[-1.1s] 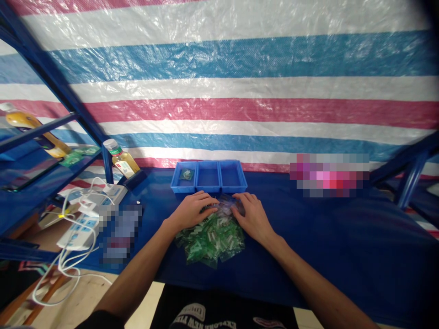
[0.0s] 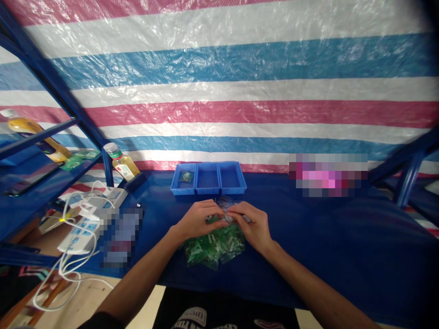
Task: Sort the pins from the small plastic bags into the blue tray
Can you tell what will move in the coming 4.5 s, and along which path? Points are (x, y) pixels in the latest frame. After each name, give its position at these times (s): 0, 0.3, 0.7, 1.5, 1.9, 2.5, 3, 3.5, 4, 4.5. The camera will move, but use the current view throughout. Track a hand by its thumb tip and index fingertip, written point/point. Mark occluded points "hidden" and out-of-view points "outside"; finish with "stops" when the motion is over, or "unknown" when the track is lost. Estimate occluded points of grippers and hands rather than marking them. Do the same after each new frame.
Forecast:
left hand: (227, 227)/(225, 220) (225, 220)/(223, 220) (219, 213)/(220, 210) (222, 216)/(214, 222) (220, 213)/(218, 217) (223, 218)/(218, 217) (222, 217)/(220, 219) stops
right hand: (231, 213)/(228, 216) (227, 216)/(226, 210) (230, 212)/(229, 217) (226, 216)/(225, 217) stops

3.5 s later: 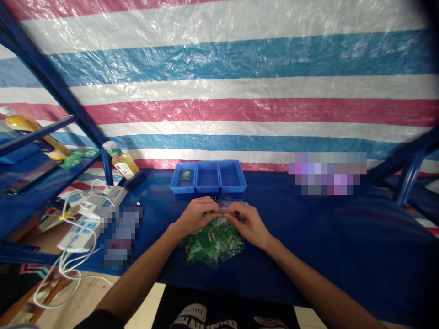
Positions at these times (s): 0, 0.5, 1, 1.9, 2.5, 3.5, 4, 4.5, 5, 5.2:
right hand: (225, 215)/(229, 220) (226, 214)/(226, 218) (225, 215)/(229, 221) (226, 217)/(230, 224) (227, 212)/(227, 215) (225, 216)/(226, 220) (224, 217)/(225, 220) (224, 216)/(225, 217) (229, 214)/(229, 206) (227, 214)/(225, 208)

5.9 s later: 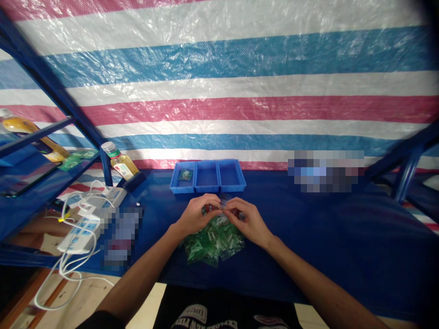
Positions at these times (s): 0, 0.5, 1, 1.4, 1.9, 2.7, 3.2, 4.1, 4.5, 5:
left hand: (221, 212)/(220, 208) (221, 213)/(222, 213) (222, 214)/(221, 215) (223, 215)/(222, 214) (221, 215)/(221, 216) (221, 212)/(220, 210) (220, 211)/(221, 212) (222, 217)/(221, 216) (224, 218)/(219, 218) (222, 210)/(220, 207)
right hand: (225, 213)/(224, 215) (225, 214)/(226, 217) (225, 216)/(227, 222) (226, 216)/(230, 222) (225, 215)/(226, 217) (226, 213)/(229, 215) (226, 214)/(226, 217) (225, 215)/(231, 221) (226, 216)/(227, 219) (230, 210)/(231, 207)

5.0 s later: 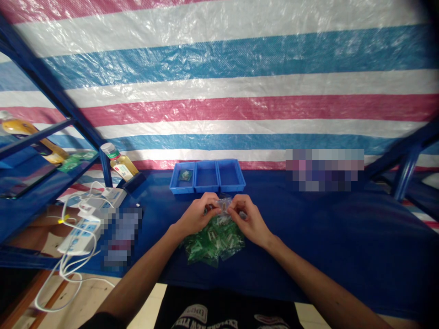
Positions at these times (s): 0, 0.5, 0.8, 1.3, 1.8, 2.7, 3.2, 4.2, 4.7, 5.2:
small clear bag for pins: (224, 207) (226, 202) (226, 173) stops
left hand: (222, 210)/(220, 207) (211, 203)/(213, 205) (211, 204)/(213, 204) (217, 209)/(217, 208) (220, 215)/(217, 204) (219, 214)/(218, 205) (219, 214)/(219, 205) (220, 213)/(219, 214) (220, 216)/(221, 217) (217, 216)/(218, 218)
right hand: (230, 210)/(231, 207) (231, 206)/(227, 203) (230, 206)/(226, 189) (236, 203)/(231, 204) (234, 205)/(228, 199) (232, 205)/(227, 201) (231, 204)/(228, 207) (226, 214)/(223, 210) (225, 215)/(225, 218) (224, 216)/(227, 219)

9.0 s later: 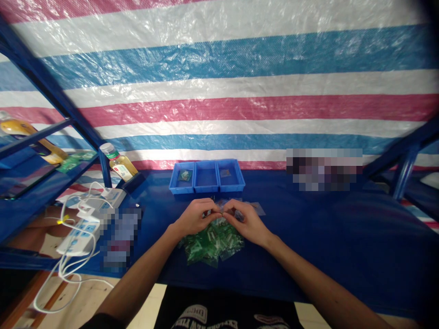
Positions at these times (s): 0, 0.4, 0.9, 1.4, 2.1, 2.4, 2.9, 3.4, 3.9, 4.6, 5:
left hand: (222, 216)/(218, 218) (222, 217)/(221, 216) (221, 216)/(221, 217) (221, 216)/(219, 218) (222, 217)/(222, 214) (221, 216)/(217, 217) (219, 217)/(220, 216) (221, 215)/(221, 215) (219, 211)/(220, 214) (222, 213)/(222, 207) (222, 216)/(222, 215)
right hand: (224, 214)/(225, 216) (226, 213)/(227, 217) (225, 214)/(224, 214) (224, 215)/(225, 214) (225, 214)/(227, 218) (225, 215)/(224, 212) (224, 215)/(226, 218) (225, 215)/(224, 214) (225, 214)/(221, 209) (228, 210)/(227, 198) (225, 213)/(226, 217)

